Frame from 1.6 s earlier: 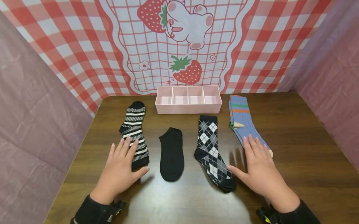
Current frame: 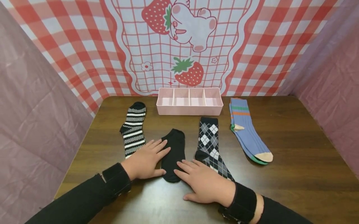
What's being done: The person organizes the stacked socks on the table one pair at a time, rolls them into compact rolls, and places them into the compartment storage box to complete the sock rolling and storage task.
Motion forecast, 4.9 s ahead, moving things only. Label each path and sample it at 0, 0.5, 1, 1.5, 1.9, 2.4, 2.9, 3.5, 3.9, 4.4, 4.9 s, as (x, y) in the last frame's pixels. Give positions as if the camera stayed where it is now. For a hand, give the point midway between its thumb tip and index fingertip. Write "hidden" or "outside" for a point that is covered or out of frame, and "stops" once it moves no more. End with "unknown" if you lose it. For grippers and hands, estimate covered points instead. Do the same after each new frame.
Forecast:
black ankle socks: (174, 156) (179, 155) (186, 155) (188, 154) stops
right hand: (181, 183) (186, 183) (191, 180) (193, 179) (194, 178) (193, 179) (192, 174) (195, 167) (194, 169) stops

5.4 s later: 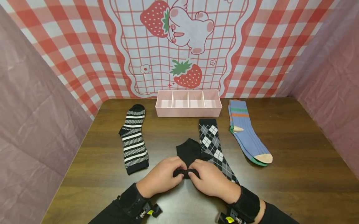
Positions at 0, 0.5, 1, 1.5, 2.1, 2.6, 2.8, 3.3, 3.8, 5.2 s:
black ankle socks: (188, 159) (187, 159) (187, 160) (186, 160) (187, 162) (186, 163) (186, 165) (187, 164) (187, 164) (185, 170)
left hand: (188, 172) (187, 170) (187, 170) (188, 171) (187, 174) (186, 172) (185, 171) (187, 170) (188, 170) (185, 166)

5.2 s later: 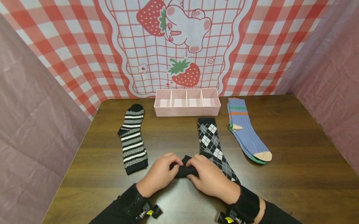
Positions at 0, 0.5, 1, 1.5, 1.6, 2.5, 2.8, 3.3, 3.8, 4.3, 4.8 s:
black ankle socks: (185, 169) (184, 169) (185, 170) (186, 169) (186, 170) (188, 172) (191, 173) stops
left hand: (184, 165) (184, 166) (186, 168) (186, 168) (186, 168) (190, 169) (193, 171) (189, 168) (164, 115) (156, 93) (160, 95)
right hand: (190, 171) (190, 167) (192, 166) (192, 163) (193, 162) (194, 168) (193, 165) (193, 166) (194, 169) stops

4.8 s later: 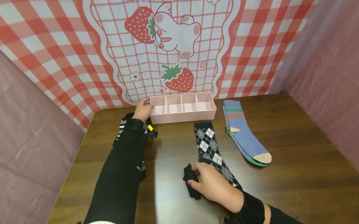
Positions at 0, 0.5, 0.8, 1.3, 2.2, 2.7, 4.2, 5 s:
black ankle socks: (191, 180) (192, 180) (192, 181) (187, 161) (185, 97) (158, 101) (154, 107) (158, 108)
left hand: (154, 101) (154, 100) (154, 100) (153, 100) (153, 100) (153, 100) (154, 100) (169, 97)
right hand: (192, 177) (193, 177) (193, 178) (192, 163) (188, 95) (165, 93) (158, 113) (180, 126)

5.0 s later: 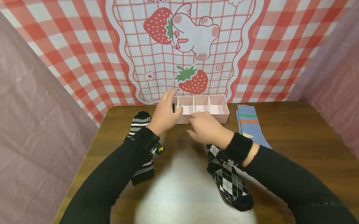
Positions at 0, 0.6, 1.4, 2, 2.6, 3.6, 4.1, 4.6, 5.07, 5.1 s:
black and gray argyle socks: (220, 167) (225, 168) (215, 167) (208, 167) (198, 167) stops
left hand: (183, 98) (225, 186) (220, 195) (211, 196) (203, 195) (197, 196) (199, 197) (207, 202) (203, 196) (203, 197)
right hand: (192, 128) (216, 150) (215, 153) (209, 154) (200, 154) (210, 205) (213, 204) (209, 198) stops

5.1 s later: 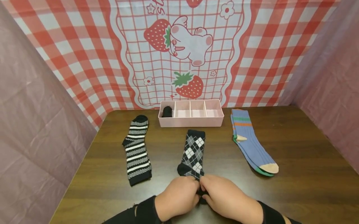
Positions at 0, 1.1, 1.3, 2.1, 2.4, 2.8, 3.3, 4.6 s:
left hand: (199, 195) (199, 195) (199, 192) (201, 190) (203, 189) (201, 188) (199, 184) (197, 183)
right hand: (206, 195) (204, 189) (203, 187) (204, 187) (206, 184) (205, 184) (204, 187) (204, 177)

